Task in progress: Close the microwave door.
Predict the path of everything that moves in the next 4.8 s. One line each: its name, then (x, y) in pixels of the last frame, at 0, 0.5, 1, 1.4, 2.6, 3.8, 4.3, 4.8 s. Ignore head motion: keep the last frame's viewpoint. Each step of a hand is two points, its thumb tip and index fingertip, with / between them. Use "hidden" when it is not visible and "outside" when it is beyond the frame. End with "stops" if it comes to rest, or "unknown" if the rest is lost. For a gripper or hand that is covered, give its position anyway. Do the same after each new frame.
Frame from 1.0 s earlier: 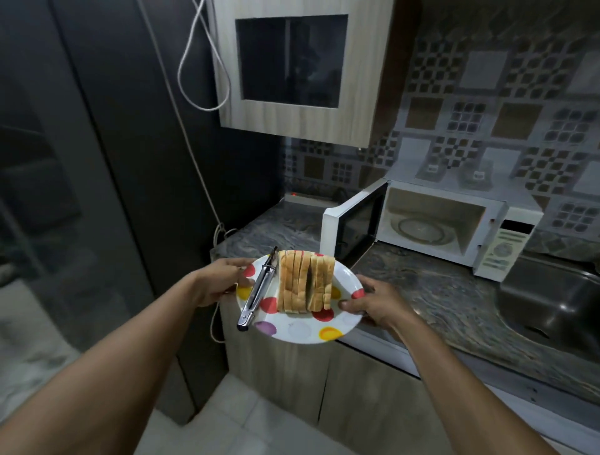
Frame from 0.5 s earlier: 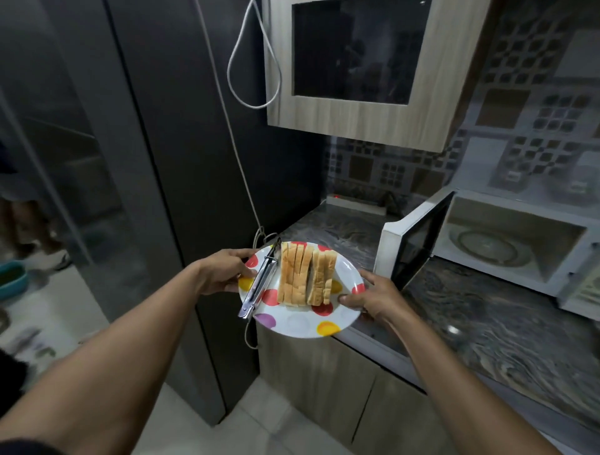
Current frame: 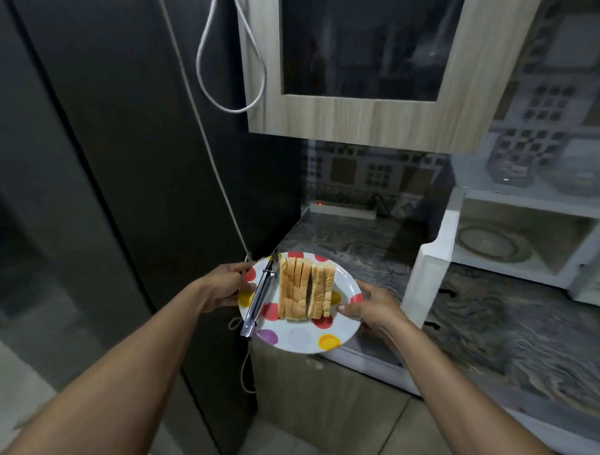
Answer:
polka-dot plate with sliced bread and tongs: (300, 301) (317, 282) (325, 278) (329, 276) (328, 268) stops
white microwave door with dark window: (437, 258) (437, 258) (437, 258) (437, 258) (437, 258) (489, 275) (509, 254) (505, 241)
left hand: (252, 289)/(258, 266) (281, 265)/(284, 251) (292, 260)/(292, 252) (296, 258)/(298, 254) (332, 215)/(332, 216) (509, 223)/(505, 214) (545, 228)/(530, 208) (554, 212)/(537, 196)
right hand: (339, 311)/(342, 288) (343, 283)/(350, 272) (345, 274)/(354, 267) (347, 271)/(353, 267) (359, 243)/(374, 236) (536, 273)/(553, 232) (599, 255)/outside (598, 219)/outside

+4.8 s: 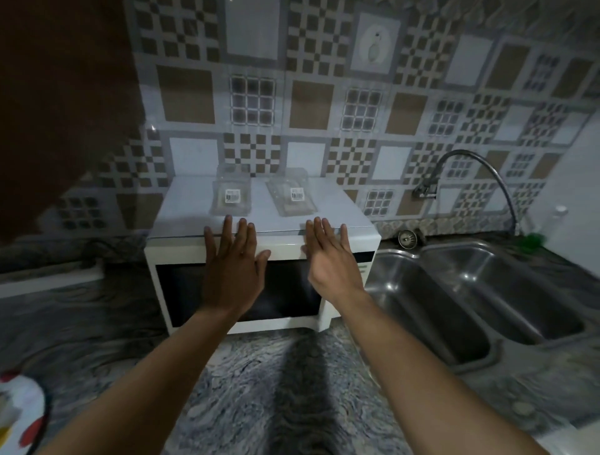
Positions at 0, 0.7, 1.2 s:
left hand: (266, 254)/(250, 230) (266, 249)/(255, 233) (269, 239)/(257, 224)

